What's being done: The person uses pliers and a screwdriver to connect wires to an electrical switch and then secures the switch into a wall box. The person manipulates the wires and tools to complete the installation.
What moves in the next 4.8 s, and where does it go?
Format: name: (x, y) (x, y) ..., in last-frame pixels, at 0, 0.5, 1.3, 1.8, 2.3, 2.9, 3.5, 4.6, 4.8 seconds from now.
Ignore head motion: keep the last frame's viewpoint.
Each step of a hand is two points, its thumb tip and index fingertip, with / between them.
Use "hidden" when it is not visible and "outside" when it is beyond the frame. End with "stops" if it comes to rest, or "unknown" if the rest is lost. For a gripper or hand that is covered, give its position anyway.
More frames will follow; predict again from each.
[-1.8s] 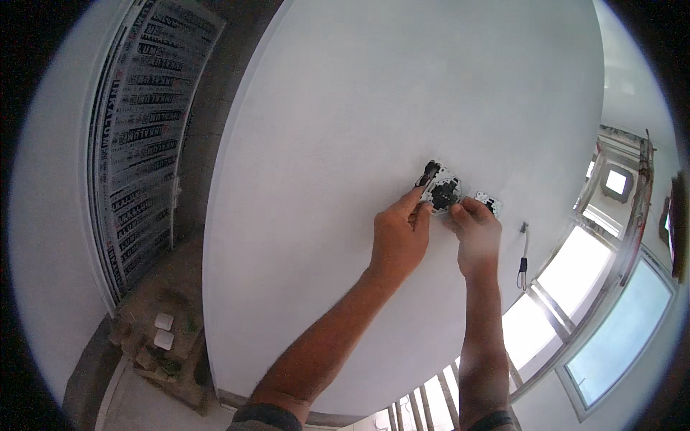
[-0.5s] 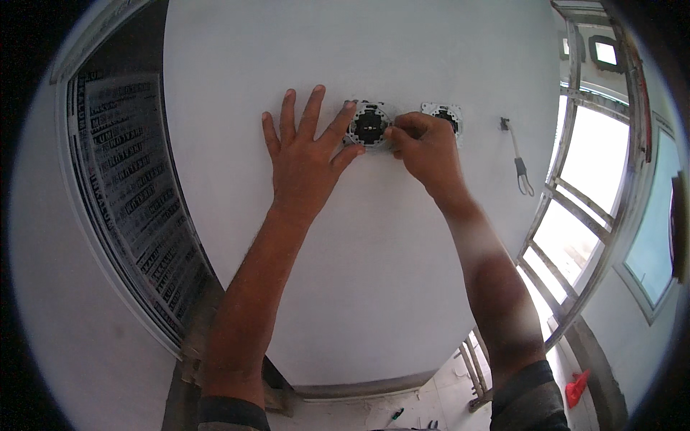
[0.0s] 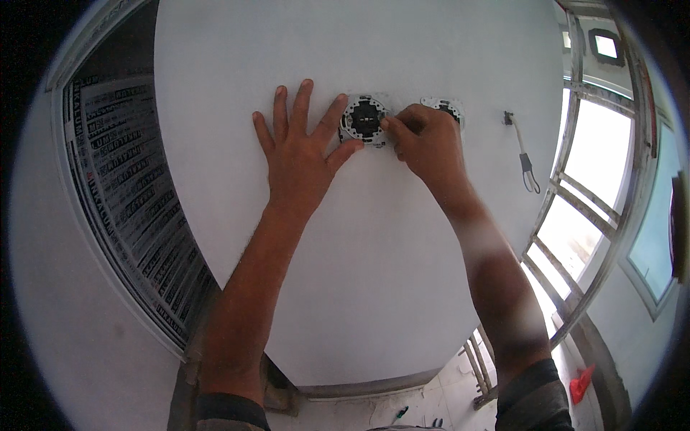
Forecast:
left hand: (359, 147)/(345, 102) (355, 145)/(343, 104) (357, 148)/(343, 103) (273, 184)/(251, 136) outside outside (266, 394)/(270, 394) (354, 153)/(362, 109) (355, 153)/(362, 115)
right hand: (385, 123)/(395, 128) (383, 123)/(398, 126) (386, 131)/(398, 133) (443, 138)/(447, 121) (318, 378)/(319, 379) (266, 369)/(267, 366) (270, 396)/(271, 395) (388, 185)/(392, 179) (388, 184)/(392, 175)

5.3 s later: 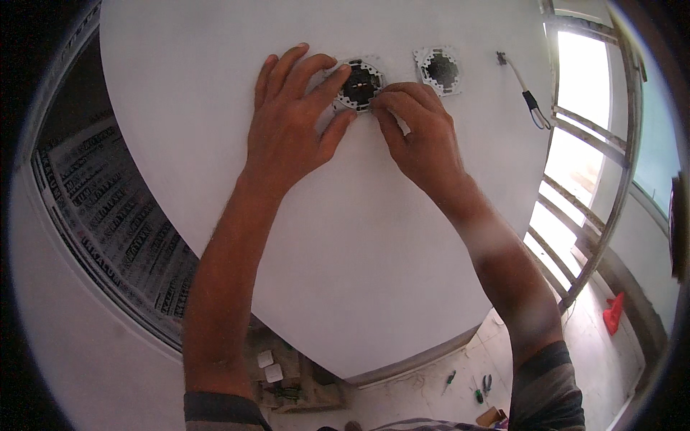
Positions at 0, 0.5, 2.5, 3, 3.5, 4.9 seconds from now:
black and white switch mechanism: (359, 85) (361, 83) hidden hidden hidden (385, 77)
green-handled screwdriver: (289, 332) (289, 332) (289, 332) (289, 332) hidden (434, 120)
right hand: (383, 113)/(381, 104) (385, 112)/(379, 106) (370, 297)/(367, 297) (303, 347)/(304, 344) (309, 331)/(311, 328) (445, 135)/(440, 117)

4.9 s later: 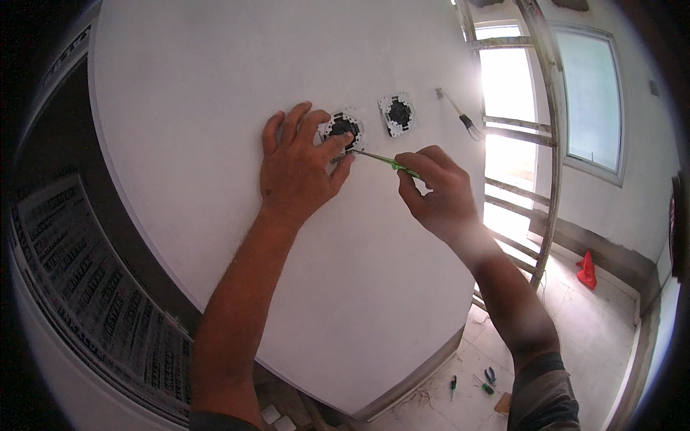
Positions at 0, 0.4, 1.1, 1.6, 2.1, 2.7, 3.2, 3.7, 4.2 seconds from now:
green-handled screwdriver: (395, 164) (392, 159) (385, 154) (383, 161) (374, 158) (377, 157) (380, 161) (375, 156) (371, 164)
left hand: (344, 157)/(346, 140) (343, 159)/(347, 138) (342, 155)/(345, 137) (342, 161)/(344, 151) (342, 162)/(343, 151) (342, 160)/(344, 149) (343, 157)/(343, 154) (337, 158)/(345, 142) (337, 157)/(341, 131)
right hand: (405, 175)/(400, 160) (401, 171)/(400, 160) (397, 156)/(393, 149) (392, 170)/(394, 164) (392, 167)/(388, 158) (387, 161)/(384, 148) (387, 161)/(385, 151) (382, 153)/(377, 140) (375, 165)/(377, 152)

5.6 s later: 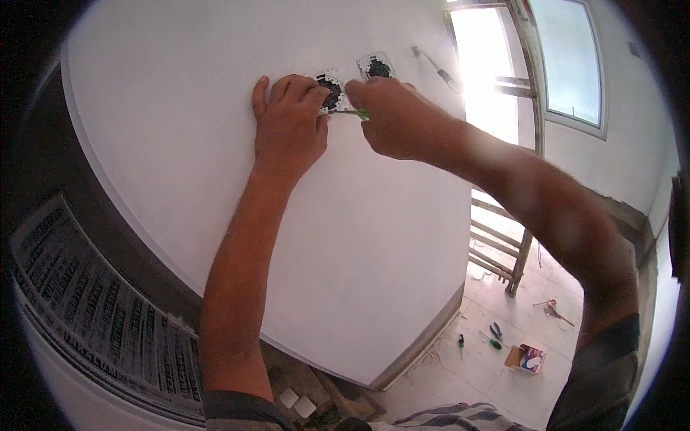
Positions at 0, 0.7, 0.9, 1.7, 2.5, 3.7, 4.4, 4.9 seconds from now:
green-handled screwdriver: (360, 113) (361, 111) (367, 112) (366, 108) (479, 282) (479, 297) (457, 333) (466, 338)
left hand: (321, 118)/(326, 92) (320, 115)/(326, 91) (321, 114)/(328, 90) (325, 114)/(330, 92) (300, 95)/(291, 86) (317, 84)/(304, 75) (307, 398)/(305, 396) (321, 389)/(315, 387)
right hand: (361, 120)/(365, 106) (373, 123)/(377, 110) (365, 110)/(364, 93) (368, 110)/(378, 103) (480, 280)/(480, 283) (474, 298)/(476, 299) (453, 334)/(457, 332) (467, 339)/(466, 337)

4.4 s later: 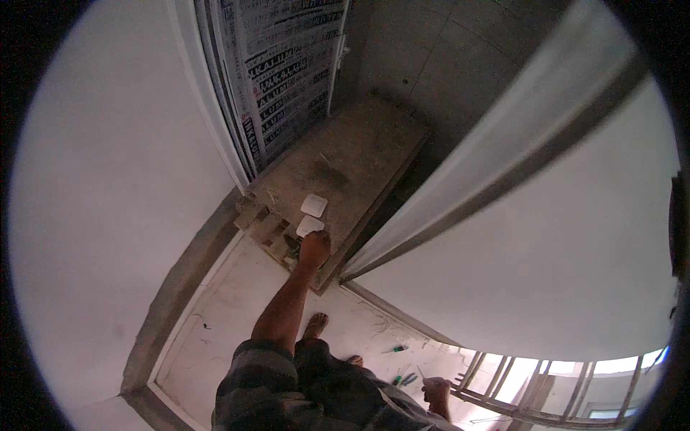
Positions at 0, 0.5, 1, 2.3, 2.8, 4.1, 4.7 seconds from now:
green-handled screwdriver: (425, 383) (421, 395) (423, 362) hidden hidden hidden hidden
left hand: (328, 237)/(328, 233) (339, 239)/(338, 232) (358, 261)/(356, 256) unknown
right hand: (424, 380)/(425, 382) (420, 396)/(421, 394) (417, 364)/(420, 362) unknown

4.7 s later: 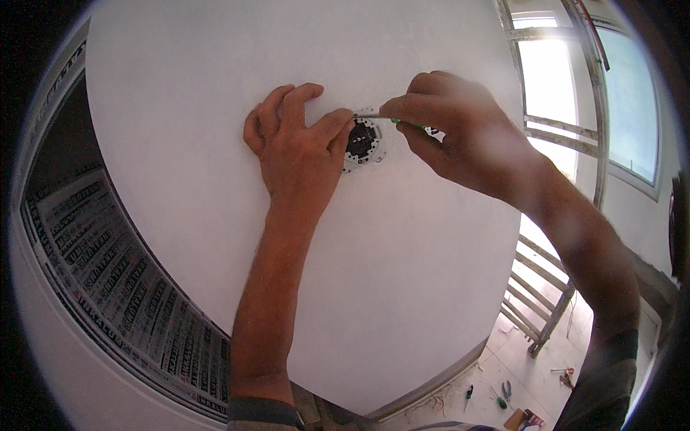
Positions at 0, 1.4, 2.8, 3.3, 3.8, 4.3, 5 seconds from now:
green-handled screwdriver: (392, 119) (396, 120) (364, 113) (378, 113) (382, 114) (395, 114) (361, 115)
left hand: (348, 127)/(343, 116) (345, 126)/(348, 118) (339, 129)/(332, 116) (323, 133)/(319, 120) (386, 183)/(400, 151) (393, 180)/(395, 144) (330, 134)/(318, 127)
right hand: (405, 125)/(390, 112) (400, 126)/(389, 111) (386, 118)/(386, 94) (408, 115)/(398, 95) (409, 120)/(402, 101) (401, 121)/(406, 105) (385, 113)/(377, 102)

